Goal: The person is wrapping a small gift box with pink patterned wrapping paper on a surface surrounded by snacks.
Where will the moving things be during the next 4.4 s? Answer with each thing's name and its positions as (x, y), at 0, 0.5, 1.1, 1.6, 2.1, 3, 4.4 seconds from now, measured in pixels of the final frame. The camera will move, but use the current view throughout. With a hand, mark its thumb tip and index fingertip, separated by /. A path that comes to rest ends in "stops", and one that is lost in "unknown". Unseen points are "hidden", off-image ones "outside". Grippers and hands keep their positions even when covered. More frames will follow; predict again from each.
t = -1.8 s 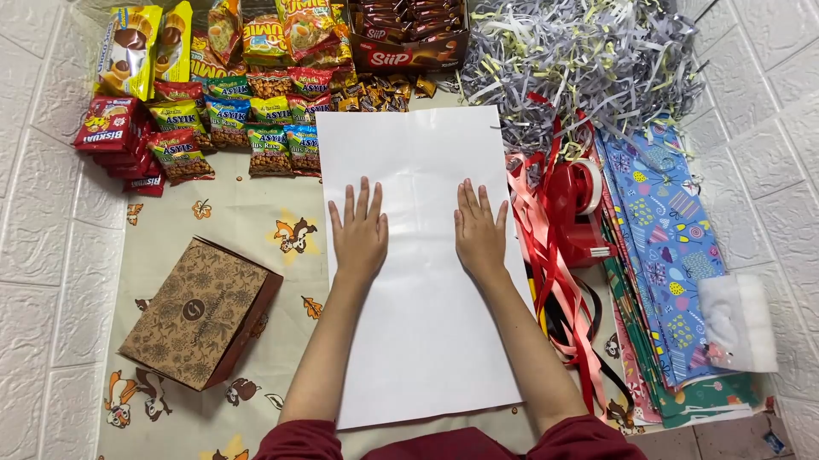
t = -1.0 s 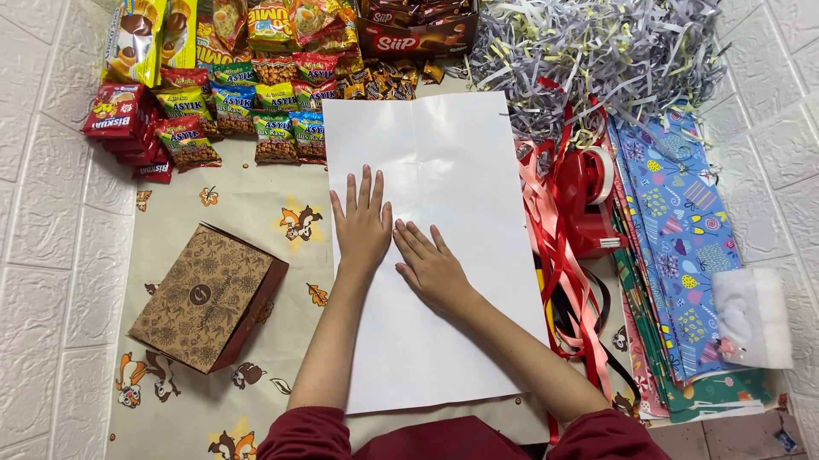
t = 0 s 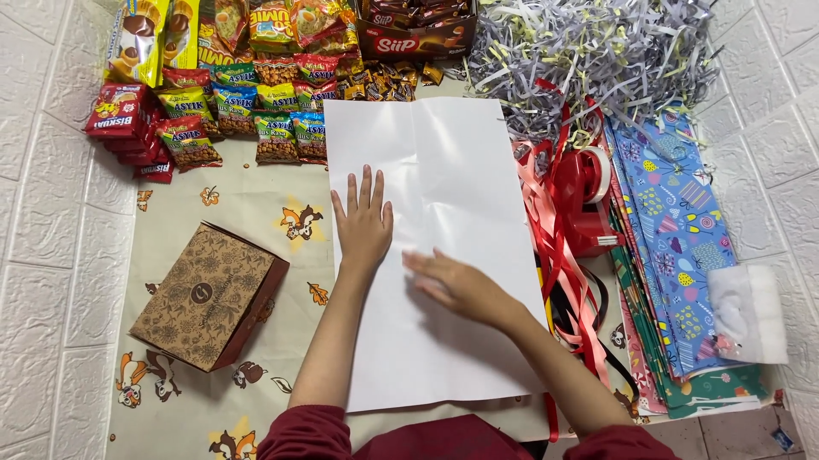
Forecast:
left hand: (388, 204)/(382, 173) (388, 203)/(381, 172) (389, 205)/(382, 174) (389, 204)/(382, 172) (389, 204)/(382, 173) (376, 212)/(388, 218) (193, 328)/(142, 338)
right hand: (416, 290)/(401, 264) (402, 183)/(410, 155) (412, 179)/(430, 151) (401, 196)/(412, 167) (402, 197)/(412, 167) (431, 214)/(446, 185) (250, 266)/(253, 236)

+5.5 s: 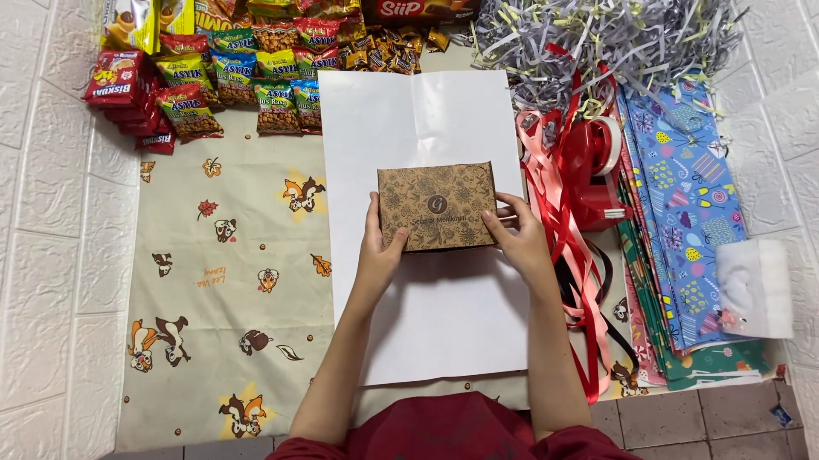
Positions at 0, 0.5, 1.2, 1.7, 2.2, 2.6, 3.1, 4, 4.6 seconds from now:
left hand: (405, 228)/(374, 191) (405, 227)/(374, 192) (335, 224)/(337, 207) (361, 204)/(368, 187) (372, 213)/(376, 188) (373, 213)/(372, 186) (460, 250)/(470, 224) stops
right hand: (485, 212)/(497, 197) (485, 215)/(495, 200) (557, 217)/(552, 203) (440, 260)/(434, 217) (448, 263)/(425, 230) (434, 267)/(429, 220) (517, 133)/(506, 124) (496, 185)/(487, 165) (495, 183)/(487, 167)

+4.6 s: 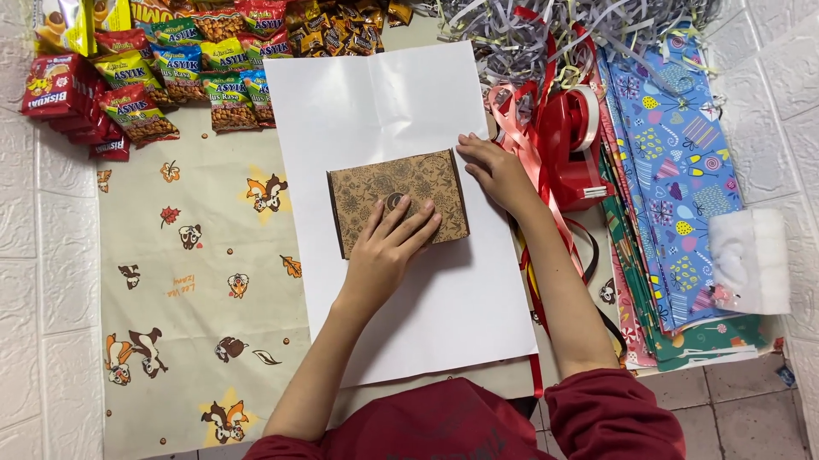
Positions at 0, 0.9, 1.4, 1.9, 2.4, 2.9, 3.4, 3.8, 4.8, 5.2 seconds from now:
brown floral cardboard gift box: (398, 204) (374, 205) (359, 208) (349, 239) (336, 294) stops
pink birthday wrapping paper with white back: (399, 212) (399, 212) (399, 210) (393, 237) (404, 250) stops
left hand: (425, 245)/(440, 216) (426, 245)/(437, 218) (424, 247)/(436, 218) (420, 250)/(422, 236) (403, 272)/(407, 219) (397, 248)/(405, 221) (397, 251)/(406, 225) (397, 248)/(406, 225) (393, 245)/(410, 228) (392, 245)/(408, 233)
right hand: (466, 167)/(456, 150) (429, 92)/(413, 74) (395, 54)/(395, 41) (431, 196)/(435, 195) (436, 234)/(429, 232) (529, 179)/(515, 178) (503, 156)/(487, 139) (502, 145)/(492, 140) (510, 137)/(511, 118) (458, 282)/(446, 262)

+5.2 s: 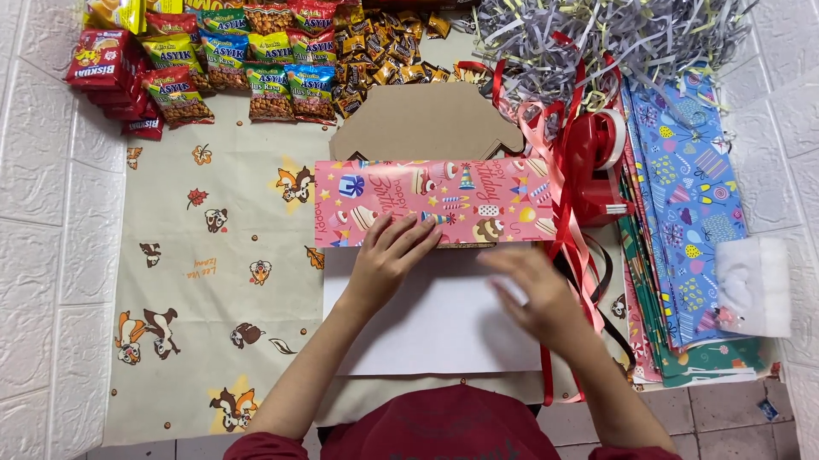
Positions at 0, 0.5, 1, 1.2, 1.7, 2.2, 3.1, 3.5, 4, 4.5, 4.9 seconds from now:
brown floral cardboard gift box: (454, 245) (454, 245) (454, 245) (454, 245) (454, 245) (454, 245) (454, 245) (454, 245) (432, 214) (432, 196) (432, 194)
pink birthday wrapping paper with white back: (433, 250) (430, 253) (429, 223) (427, 217) (425, 214) (425, 213) (428, 256) (428, 254) (429, 260) (431, 246) (430, 244)
left hand: (424, 242)/(441, 232) (433, 261)/(436, 234) (402, 159)/(423, 183) (390, 146)/(418, 179) (397, 185)/(394, 179) (397, 183)/(384, 176) (424, 289)/(419, 285) (439, 290)/(437, 285) (417, 260)/(438, 230) (423, 238)/(437, 212) (450, 288)/(458, 271)
right hand: (489, 282)/(481, 261) (461, 374)/(444, 347) (470, 214)/(472, 216) (459, 187)/(466, 180) (451, 183)/(452, 179) (448, 183)/(451, 174) (476, 265)/(473, 243) (452, 244)/(453, 219) (462, 159)/(461, 157) (450, 137)/(449, 134) (455, 155)/(454, 163)

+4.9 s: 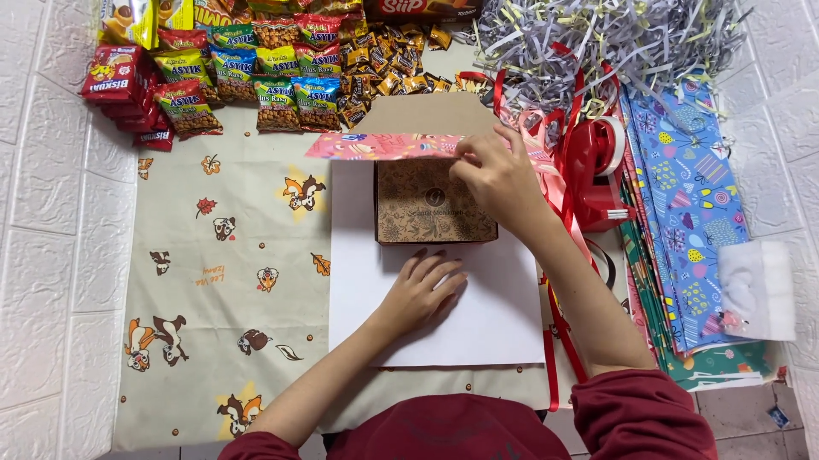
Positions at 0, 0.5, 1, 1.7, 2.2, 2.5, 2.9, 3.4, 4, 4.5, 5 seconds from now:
brown floral cardboard gift box: (436, 201) (434, 205) (432, 198) (436, 193) (432, 216) (447, 218) (459, 217) hidden hidden hidden hidden
pink birthday wrapping paper with white back: (435, 249) (435, 248) (434, 245) (434, 243) (437, 239) (438, 240) (436, 236) (433, 201) (435, 187) stops
left hand: (455, 294)/(463, 277) (455, 294)/(462, 278) (454, 295)/(463, 276) (454, 288)/(461, 270) (440, 265)/(454, 239) (437, 233)/(449, 202) (441, 233)/(446, 205) (410, 134)/(435, 171) (394, 129)/(406, 118) (450, 187)/(454, 150) (450, 187)/(447, 137)
right hand: (459, 162)/(458, 170) (463, 248)/(451, 181) (461, 238)/(456, 179) (457, 236)/(461, 174) (453, 239)/(453, 204) (454, 244)/(448, 206) (471, 344)/(438, 317) (486, 186)/(489, 174) (471, 156)/(464, 145) (471, 154)/(466, 144) (471, 153)/(468, 134)

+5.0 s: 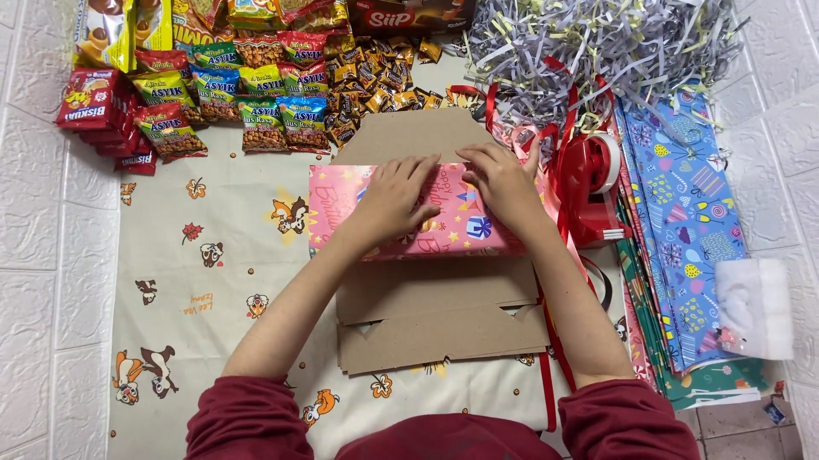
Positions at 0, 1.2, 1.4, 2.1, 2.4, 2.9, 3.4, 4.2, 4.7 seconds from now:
pink birthday wrapping paper with white back: (429, 211) (443, 236) (452, 226) (453, 228) (454, 228) (453, 229) (439, 228) stops
left hand: (441, 210)/(436, 158) (420, 248)/(379, 224) (428, 247)/(384, 225) (432, 297)/(416, 255) (425, 299)/(411, 260) (402, 234)/(429, 222) (384, 265)/(410, 251) (332, 229)/(343, 240) (339, 244)/(336, 246)
right hand: (461, 173)/(458, 154) (473, 254)/(480, 221) (433, 293)/(432, 264) (447, 283)/(436, 268) (446, 282)/(434, 268) (445, 287)/(434, 271) (484, 272)/(460, 265) (466, 276)/(451, 261) (463, 274)/(451, 261)

